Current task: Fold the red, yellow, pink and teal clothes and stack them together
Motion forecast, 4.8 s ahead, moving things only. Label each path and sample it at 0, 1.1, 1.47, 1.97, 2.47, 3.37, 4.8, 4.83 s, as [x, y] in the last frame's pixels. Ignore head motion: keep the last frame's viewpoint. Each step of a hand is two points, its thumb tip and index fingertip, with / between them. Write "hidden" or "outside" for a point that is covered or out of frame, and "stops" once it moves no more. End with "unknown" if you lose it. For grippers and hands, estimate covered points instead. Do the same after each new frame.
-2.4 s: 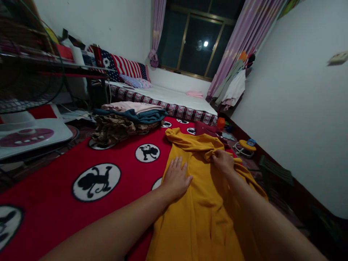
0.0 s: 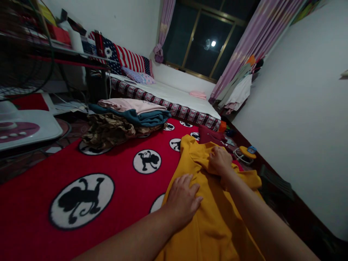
mustard yellow long-sleeved top: [209, 194] [202, 217] [207, 216] [207, 216] [207, 206] [207, 203] [219, 223] [219, 223]
left hand: [201, 199]/[199, 190] [172, 166]/[179, 161] [173, 168]/[182, 164] [194, 194]/[193, 192] [198, 208]/[200, 184] [201, 209]/[201, 186] [203, 205]/[204, 186] [203, 208]/[204, 187]
right hand: [211, 154]/[212, 153] [198, 217]/[188, 212] [214, 215]/[205, 215] [218, 188]/[210, 187] [219, 161]/[218, 161] [184, 147]/[186, 141] outside/[215, 258] [235, 255]/[220, 248]

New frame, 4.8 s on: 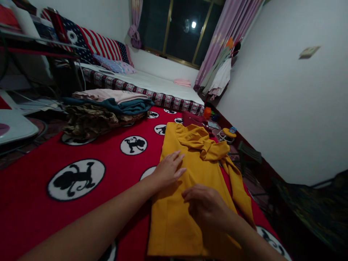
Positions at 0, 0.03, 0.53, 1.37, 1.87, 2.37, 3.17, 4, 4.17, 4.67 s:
left hand: [183, 170]/[184, 157] [184, 172]/[184, 158] [184, 177]/[183, 163] [184, 153]/[184, 146] [184, 155]/[184, 148] [184, 155]/[184, 148] [192, 150]/[194, 147] [180, 143]/[180, 143] [184, 147]/[181, 151] [187, 155]/[184, 159]
right hand: [201, 199]/[189, 198] [204, 194]/[193, 192] [217, 152]/[219, 147] [222, 156]/[219, 153] [198, 147]/[205, 142] [198, 187]/[201, 179] [259, 164]/[257, 165] [168, 219]/[170, 203] [174, 214]/[173, 203] [194, 137]/[194, 140]

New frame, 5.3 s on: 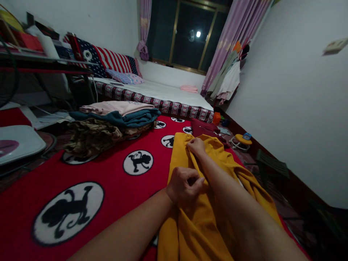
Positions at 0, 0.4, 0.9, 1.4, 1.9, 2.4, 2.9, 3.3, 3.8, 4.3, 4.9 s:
mustard yellow long-sleeved top: [206, 199] [203, 194] [200, 197] [205, 201] [213, 209] [216, 217] [211, 210] [208, 207] [208, 209] [208, 210] [207, 205]
left hand: [203, 178]/[196, 186] [199, 174]/[197, 171] [184, 165]/[190, 165] [187, 175]/[194, 167] [181, 185]/[189, 183] [184, 217]/[194, 229] [188, 228]/[187, 233] [195, 251]/[191, 242] [185, 213]/[182, 193] [183, 207]/[184, 188] [195, 204]/[197, 199]
right hand: [189, 145]/[188, 146] [193, 140]/[192, 144] [187, 145]/[186, 139] outside/[205, 229] outside unknown

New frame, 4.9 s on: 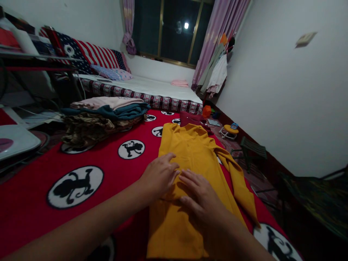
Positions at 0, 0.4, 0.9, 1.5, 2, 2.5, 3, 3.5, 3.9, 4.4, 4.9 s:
mustard yellow long-sleeved top: [188, 174] [194, 180] [194, 180] [184, 179] [181, 178] [180, 176] [174, 176] [155, 174] [162, 177] [164, 180] [166, 178]
left hand: [178, 172]/[180, 170] [185, 175]/[185, 161] [185, 175]/[185, 161] [159, 149]/[156, 141] [165, 133]/[157, 128] [171, 136]/[172, 128] [172, 135]/[174, 134] [153, 131]/[154, 130] [168, 137]/[164, 136] [205, 127]/[207, 123] [168, 149]/[172, 146]
right hand: [182, 199]/[178, 180] [222, 172]/[220, 168] [240, 175]/[244, 180] [199, 169]/[196, 164] [221, 206]/[222, 189] [204, 230]/[192, 202] [191, 225]/[176, 211] [178, 228]/[169, 203] [209, 216]/[201, 204] [204, 199]/[198, 193] [173, 159]/[171, 146]

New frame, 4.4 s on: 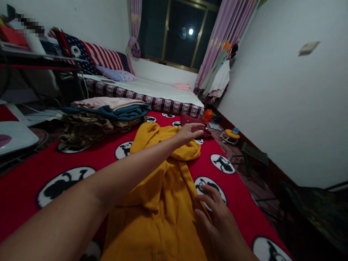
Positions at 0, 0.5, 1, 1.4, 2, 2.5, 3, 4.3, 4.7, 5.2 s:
mustard yellow long-sleeved top: [160, 185] [163, 183] [167, 187] [165, 190] [170, 181] [161, 181] [160, 189] [150, 175] [152, 180] [153, 169]
left hand: [205, 132]/[207, 127] [166, 153]/[171, 150] [173, 169]/[175, 167] [175, 178]/[179, 171] [178, 185]/[183, 176] [175, 174]/[180, 173] [169, 164]/[173, 164] [152, 108]/[151, 109] [171, 157]/[173, 147] [171, 165]/[171, 155]
right hand: [201, 209]/[195, 202] [172, 163]/[170, 149] [216, 150]/[215, 145] [197, 191]/[198, 192] [205, 156]/[209, 147] [166, 124]/[168, 108] [198, 214]/[198, 198] [166, 237]/[164, 205] [152, 238]/[150, 227] [180, 132]/[180, 125]

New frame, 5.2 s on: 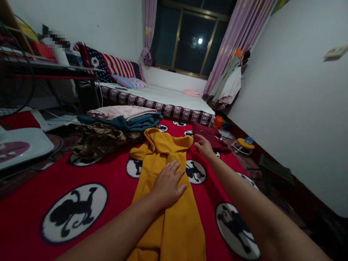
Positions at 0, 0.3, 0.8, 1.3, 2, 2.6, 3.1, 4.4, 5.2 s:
mustard yellow long-sleeved top: [166, 188] [168, 185] [167, 187] [165, 190] [165, 188] [164, 202] [165, 205] [161, 194] [167, 215]
left hand: [187, 186]/[185, 172] [187, 187]/[185, 174] [186, 179]/[183, 178] [169, 151]/[173, 147] [162, 141]/[164, 140] [174, 186]/[178, 175] [177, 195]/[184, 198] [142, 163]/[142, 157] [189, 207]/[189, 209]
right hand: [194, 144]/[194, 136] [188, 136]/[188, 138] [177, 143]/[177, 137] [172, 154]/[173, 147] [176, 151]/[182, 145] [185, 183]/[184, 172] [197, 226]/[195, 220] [163, 142]/[161, 144] [193, 143]/[179, 150]

